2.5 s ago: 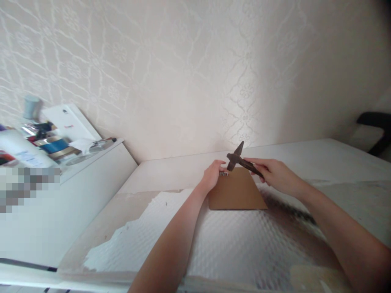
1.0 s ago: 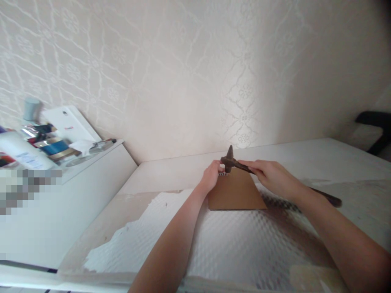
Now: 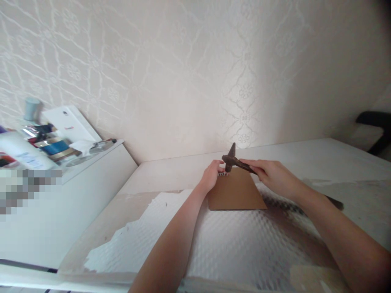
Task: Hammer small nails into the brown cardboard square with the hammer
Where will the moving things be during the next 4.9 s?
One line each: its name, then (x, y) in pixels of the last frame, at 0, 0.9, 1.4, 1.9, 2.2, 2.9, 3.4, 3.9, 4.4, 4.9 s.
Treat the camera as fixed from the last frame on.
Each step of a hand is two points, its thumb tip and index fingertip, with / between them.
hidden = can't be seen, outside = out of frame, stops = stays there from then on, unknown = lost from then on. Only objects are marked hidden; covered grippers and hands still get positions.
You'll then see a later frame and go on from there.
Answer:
hammer with dark wooden handle: (246, 167) (266, 157) (273, 163) (284, 182) (284, 182) (284, 182) (284, 182) (284, 182) (284, 182) (284, 174)
brown cardboard square with small nails: (235, 190) (235, 190) (235, 190) (236, 191) (232, 195) (325, 172) (349, 173) (345, 164) (344, 156) (348, 159)
left hand: (217, 162)/(225, 164) (212, 160)/(218, 161) (208, 159)/(215, 163) (195, 162)/(201, 165) (213, 182)/(214, 180) (244, 177)/(237, 167) (220, 184)/(212, 178) (223, 185)/(213, 177) unknown
right hand: (252, 167)/(235, 160) (269, 159)/(266, 151) (272, 165)/(271, 160) (247, 176)/(247, 166) (246, 180)/(245, 167) (341, 172)/(331, 161) (377, 163)/(367, 156) (312, 172)/(318, 167) (310, 163)/(310, 152) (293, 187)/(287, 174)

